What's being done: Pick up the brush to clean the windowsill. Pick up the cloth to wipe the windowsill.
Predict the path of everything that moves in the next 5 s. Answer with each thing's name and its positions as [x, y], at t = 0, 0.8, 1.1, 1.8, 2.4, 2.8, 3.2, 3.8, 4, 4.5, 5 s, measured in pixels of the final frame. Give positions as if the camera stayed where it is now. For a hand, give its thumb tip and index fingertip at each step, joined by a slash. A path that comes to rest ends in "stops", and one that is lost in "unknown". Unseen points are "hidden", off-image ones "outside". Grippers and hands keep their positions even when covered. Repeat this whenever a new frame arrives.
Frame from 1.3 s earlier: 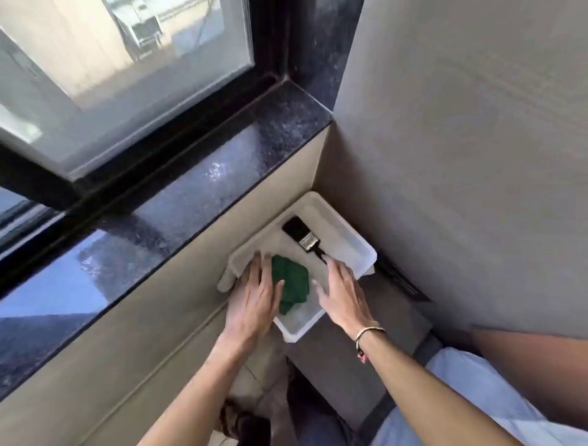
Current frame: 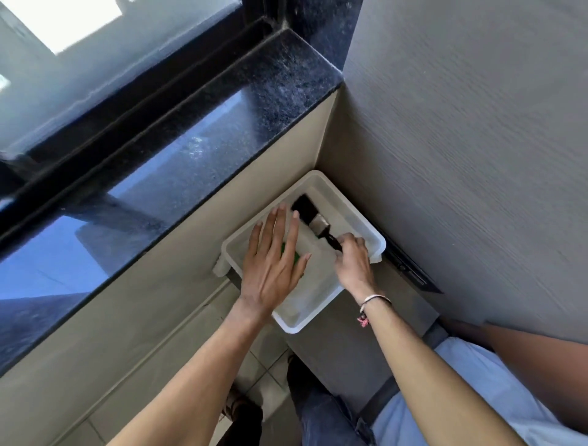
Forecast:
black-handled paintbrush: [320, 226] outside outside outside [276, 339] [321, 225] [319, 222] stops
green cloth: [296, 258] [296, 258] [296, 258] [296, 258] [296, 258] [296, 258] [287, 273] [84, 323] outside outside [2, 203]
left hand: [306, 251]/[289, 216] outside outside outside [193, 371]/[152, 311] [278, 259]/[266, 234] [285, 269]/[274, 256] outside outside outside outside

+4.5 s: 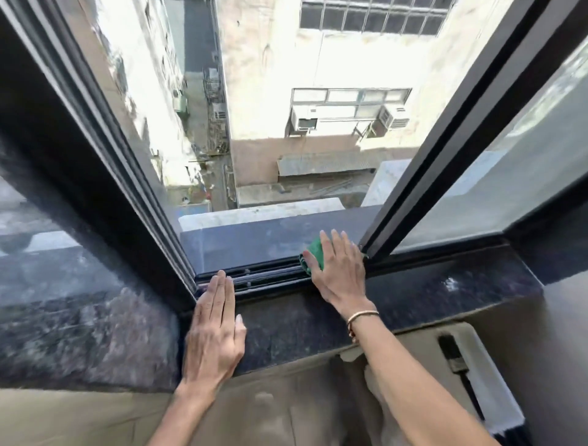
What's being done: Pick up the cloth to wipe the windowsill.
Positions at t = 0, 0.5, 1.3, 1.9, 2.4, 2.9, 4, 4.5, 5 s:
green cloth: [313, 255] [320, 254] [492, 290] [336, 297] [425, 275] [382, 313] [433, 288] [463, 426] [426, 392]
left hand: [236, 317]/[225, 281] [229, 321]/[220, 282] [297, 308]/[271, 274] [284, 301]/[271, 272] [283, 300]/[273, 272] [273, 299]/[273, 274] [296, 302]/[287, 274] [472, 408]/[458, 394] [436, 399]/[426, 370]
right hand: [307, 251]/[326, 233] [316, 259]/[324, 238] [520, 270]/[507, 273] [330, 303]/[343, 282] [414, 281]/[426, 273] [390, 333]/[385, 302] [431, 306]/[437, 292] [501, 408]/[453, 404] [445, 420]/[455, 396]

